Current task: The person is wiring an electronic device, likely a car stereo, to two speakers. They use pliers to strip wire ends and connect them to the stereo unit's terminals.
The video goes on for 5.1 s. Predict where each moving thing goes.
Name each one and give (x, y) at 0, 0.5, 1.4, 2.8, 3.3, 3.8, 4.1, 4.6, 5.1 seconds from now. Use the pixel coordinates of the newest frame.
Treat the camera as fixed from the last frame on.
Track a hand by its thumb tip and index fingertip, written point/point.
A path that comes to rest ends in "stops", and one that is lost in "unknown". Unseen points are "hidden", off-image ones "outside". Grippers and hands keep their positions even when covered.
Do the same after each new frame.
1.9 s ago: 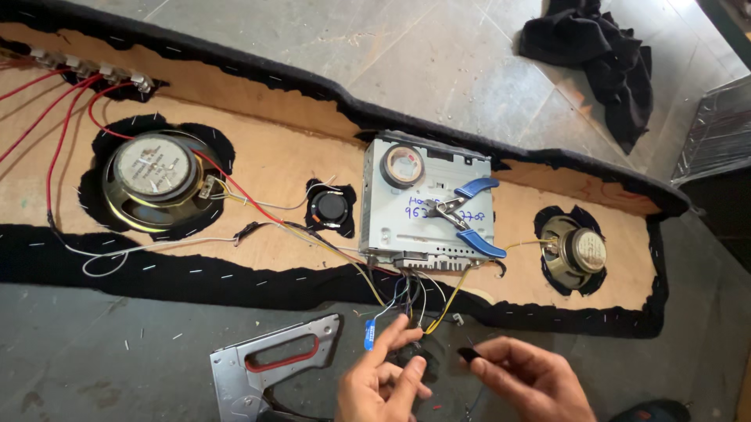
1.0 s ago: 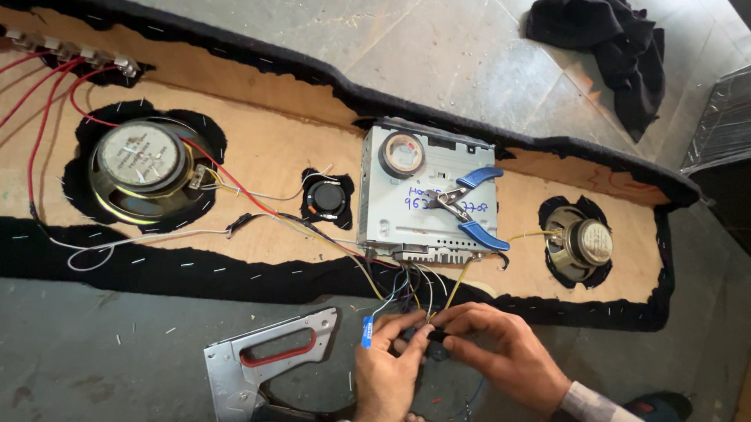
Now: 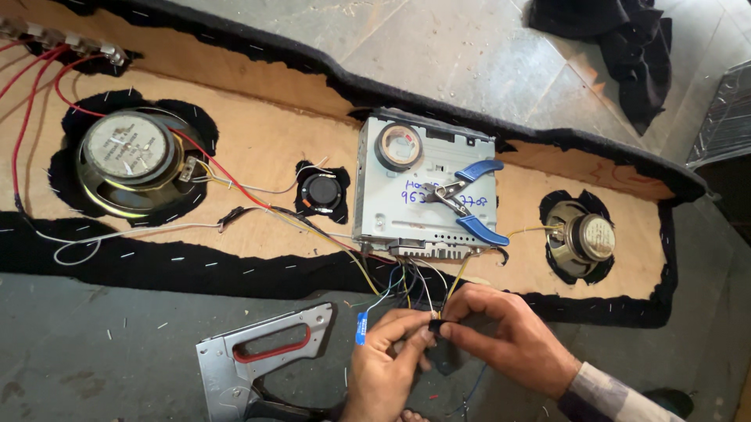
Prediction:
strip of black electrical tape: (435, 326) (435, 322) (431, 325) (427, 344) (430, 330) (423, 320) (428, 316) (433, 311) (426, 307)
left hand: (428, 333)/(434, 320) (424, 328)/(428, 324) (418, 322)/(427, 321) (419, 313)/(422, 321) (427, 333)/(418, 335) (421, 328)/(387, 317) (420, 330)/(416, 318) (433, 318)/(425, 324) (412, 315)/(409, 317)
right hand: (446, 335)/(453, 327) (441, 331)/(446, 322) (433, 326)/(442, 329) (441, 364)/(436, 340) (430, 338)/(427, 323) (426, 328)/(430, 330) (446, 326)/(428, 320) (439, 316)/(432, 323) (445, 323)/(468, 260)

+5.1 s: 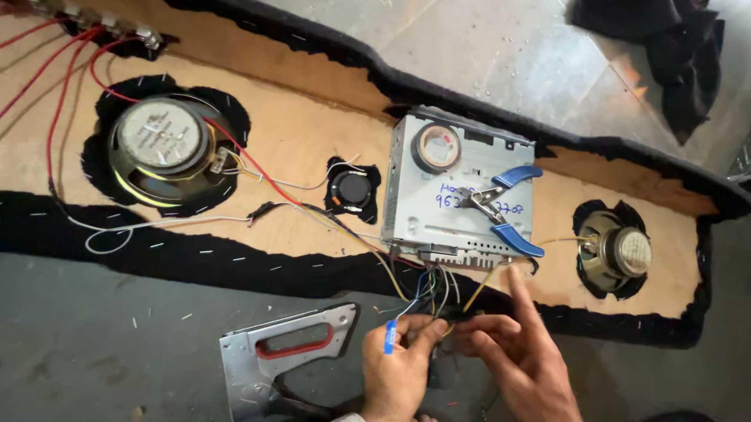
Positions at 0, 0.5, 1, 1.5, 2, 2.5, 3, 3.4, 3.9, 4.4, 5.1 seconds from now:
strip of black electrical tape: (456, 318) (447, 347) (449, 334) (457, 321) (463, 315) (456, 317) (447, 335) (451, 330) (443, 319) (455, 314) (448, 310)
left hand: (442, 325)/(438, 326) (441, 321)/(443, 326) (448, 337)/(440, 342) (447, 335)/(436, 327) (467, 323)/(455, 330) (450, 322)/(443, 326) (441, 314)/(442, 318) (444, 337)/(436, 314) (451, 339)/(432, 307) (456, 330)/(442, 319) (441, 318)/(441, 323)
right hand: (477, 336)/(503, 272) (465, 373)/(459, 352) (447, 342)/(452, 329) (468, 324)/(456, 327) (471, 320)/(457, 325) (468, 321)/(483, 275) (460, 360)/(454, 342) (454, 348)/(455, 326) (448, 326)/(452, 317) (468, 313)/(462, 316) (462, 315)/(453, 305)

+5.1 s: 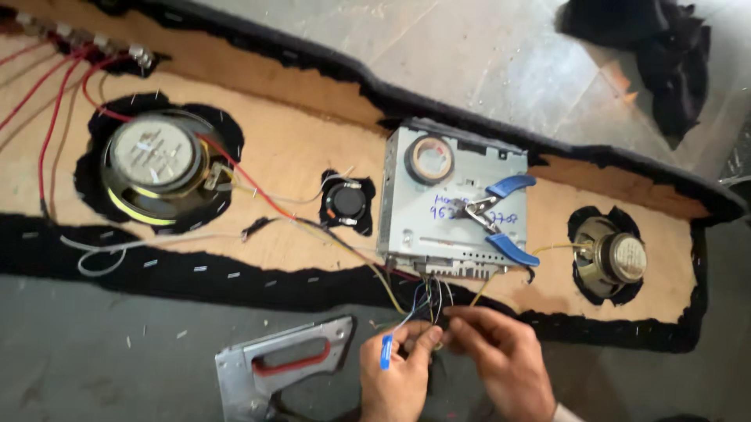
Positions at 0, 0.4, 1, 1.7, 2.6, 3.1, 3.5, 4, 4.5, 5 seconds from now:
multicolored stereo wire bundle with blue tag: (429, 312) (430, 313) (428, 311) (432, 311) (429, 312) (430, 311) (428, 311) (428, 311) (428, 312) (431, 334)
strip of black electrical tape: (445, 322) (442, 343) (447, 334) (454, 323) (442, 333) (438, 331) (434, 329) (440, 328) hidden hidden
left hand: (438, 332)/(438, 336) (435, 331)/(432, 331) (442, 345)/(423, 318) (459, 330)/(447, 337) (436, 334)/(433, 323) (442, 346)/(426, 318) (443, 352)/(424, 313) (442, 349)/(425, 318) (435, 353)/(424, 321) (419, 359)/(430, 340)
right hand: (459, 327)/(450, 317) (458, 361)/(453, 339) (416, 337)/(431, 337) (461, 325)/(451, 327) (457, 358)/(453, 331) (417, 337)/(433, 340) (449, 329)/(434, 331) (462, 312)/(441, 321) (435, 329)/(433, 337) outside

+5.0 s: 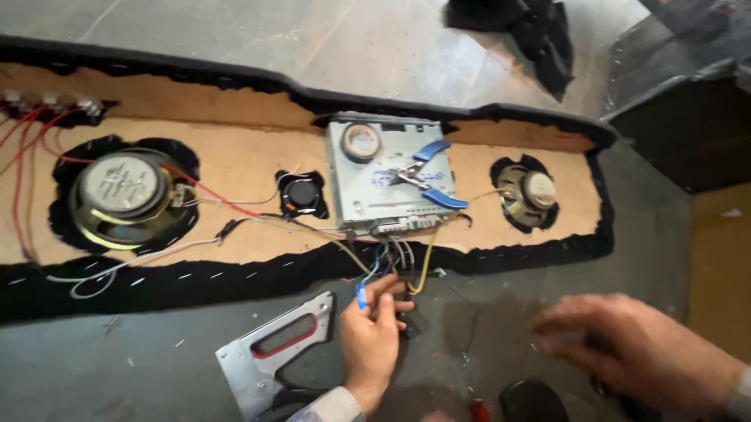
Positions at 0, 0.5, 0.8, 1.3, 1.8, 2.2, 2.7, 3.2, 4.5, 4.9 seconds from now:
multicolored stereo wire bundle with blue tag: (393, 273) (400, 286) (404, 280) (414, 273) (405, 271) (407, 270) (391, 262) (390, 259) (388, 263) (394, 260)
left hand: (388, 293)/(394, 279) (351, 335)/(364, 319) (394, 302)/(389, 292) (409, 272)/(408, 277) (387, 275)/(383, 285) (399, 288)/(392, 291) (391, 284)/(379, 298) (375, 287)/(370, 301) (389, 241)/(375, 248) (402, 248)/(386, 241)
right hand: (559, 354)/(546, 338) (490, 377)/(465, 354) (442, 305)/(427, 278) (440, 295)/(425, 270) (459, 293)/(447, 261) (451, 281)/(444, 261) (396, 270)/(395, 260) (408, 261)/(414, 242) (395, 263)/(384, 258) (398, 263)/(387, 248)

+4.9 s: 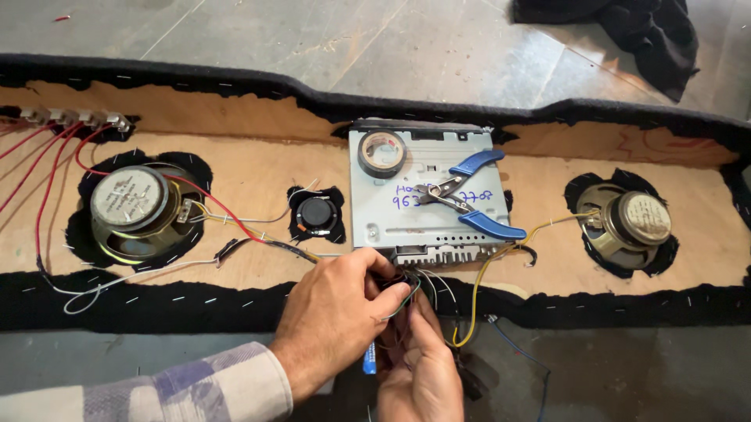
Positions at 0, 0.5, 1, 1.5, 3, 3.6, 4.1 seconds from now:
left hand: (405, 291)/(389, 278) (400, 300)/(396, 288) (415, 291)/(407, 310) (395, 277)/(403, 281) (407, 298)/(409, 315) (388, 296)/(371, 322) (401, 290)/(400, 287)
right hand: (418, 306)/(408, 285) (420, 314)/(416, 283) (418, 314)/(412, 280) (410, 311)/(406, 282) (425, 332)/(432, 314) (451, 355)/(455, 341) (410, 333)/(421, 327)

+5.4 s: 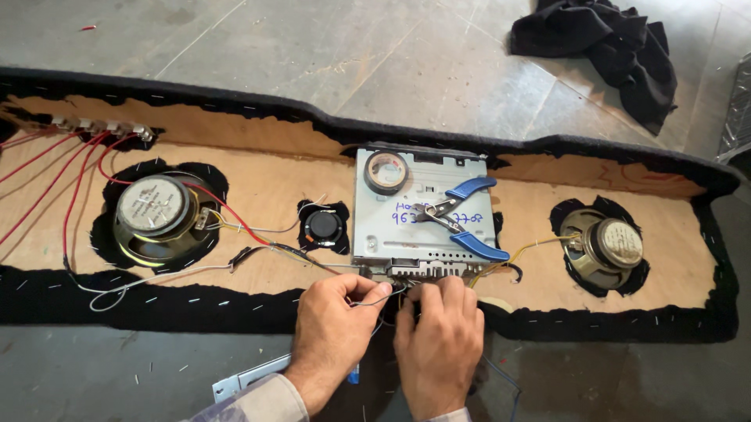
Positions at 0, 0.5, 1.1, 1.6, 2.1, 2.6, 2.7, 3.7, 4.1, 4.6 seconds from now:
left hand: (388, 286)/(377, 296) (386, 284)/(380, 298) (395, 304)/(386, 304) (399, 281)/(387, 285) (390, 286)/(386, 292) (383, 305)/(373, 297) (382, 302)/(377, 291) (388, 283)/(384, 312) (387, 285)/(386, 304) (392, 293)/(377, 297)
right hand: (406, 300)/(416, 296) (412, 303)/(408, 315) (408, 303)/(415, 291) (411, 299)/(417, 287) (399, 302)/(407, 294) (397, 308)/(405, 299) (397, 309)/(405, 299) (396, 311)/(402, 306) (395, 316)/(402, 309) (399, 313)/(411, 305)

